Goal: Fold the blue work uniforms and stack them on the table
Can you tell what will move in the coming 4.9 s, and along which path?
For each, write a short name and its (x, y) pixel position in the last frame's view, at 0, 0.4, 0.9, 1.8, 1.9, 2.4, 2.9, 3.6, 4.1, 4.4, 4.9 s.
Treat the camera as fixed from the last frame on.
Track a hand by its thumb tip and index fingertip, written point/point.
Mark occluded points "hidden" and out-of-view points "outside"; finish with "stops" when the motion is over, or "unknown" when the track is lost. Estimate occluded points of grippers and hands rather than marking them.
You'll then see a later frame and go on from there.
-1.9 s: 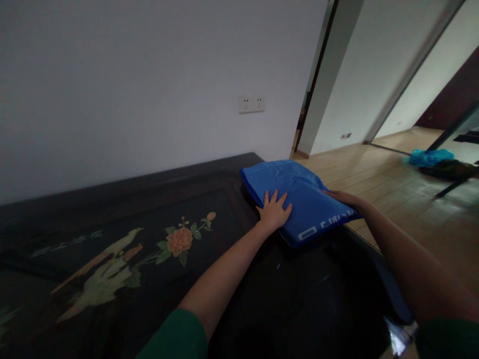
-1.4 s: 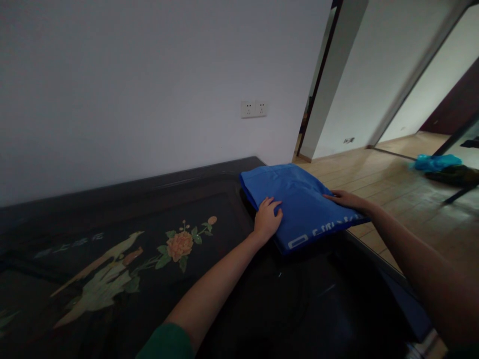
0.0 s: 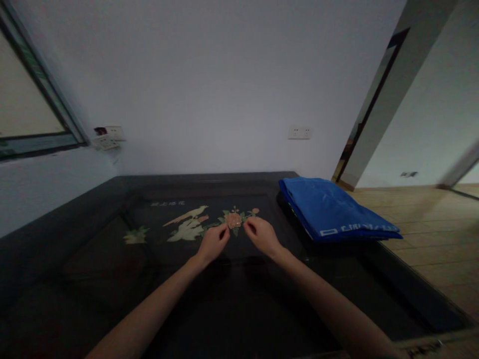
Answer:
left hand: (227, 228)/(226, 237) (226, 254)/(228, 260) (227, 257)/(223, 268) (227, 258)/(225, 269) (227, 258)/(224, 270) (227, 259)/(224, 271) (227, 259)/(223, 271) (227, 259)/(223, 272) (228, 260)/(224, 271) (227, 259)/(223, 272) (223, 254)/(216, 267)
right hand: (245, 224)/(245, 231) (226, 245)/(226, 257) (226, 254)/(225, 260) (227, 256)/(227, 263) (227, 255)/(227, 262) (227, 256)/(226, 262) (227, 256)/(227, 262) (228, 256)/(227, 263) (228, 257)/(226, 262) (228, 256)/(227, 263) (225, 256)/(232, 267)

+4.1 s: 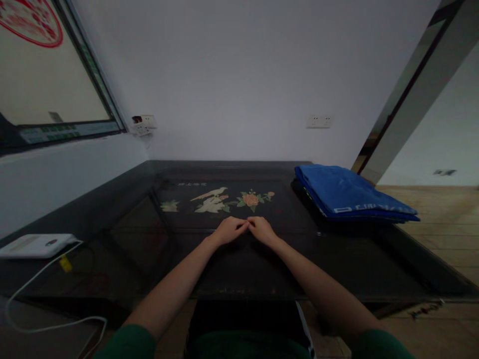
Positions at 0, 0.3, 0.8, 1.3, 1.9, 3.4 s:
light blue work shirt: (349, 192) (349, 192) (349, 192) (349, 192) (349, 187) (298, 222)
left hand: (249, 224)/(245, 234) (248, 224)/(244, 234) (245, 219)/(239, 229) (247, 222)/(240, 232) (249, 225)/(241, 234) (257, 221)/(259, 223)
right hand: (248, 224)/(246, 229) (248, 224)/(247, 229) (246, 222)/(252, 231) (336, 209)/(333, 201) (347, 207)/(333, 196) (266, 258)/(256, 249)

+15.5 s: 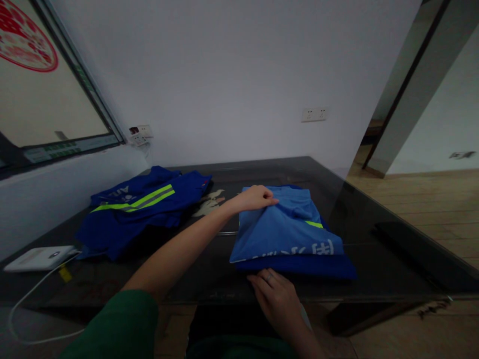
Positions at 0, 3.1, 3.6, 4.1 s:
light blue work shirt: (284, 225) hidden (153, 186) (133, 190)

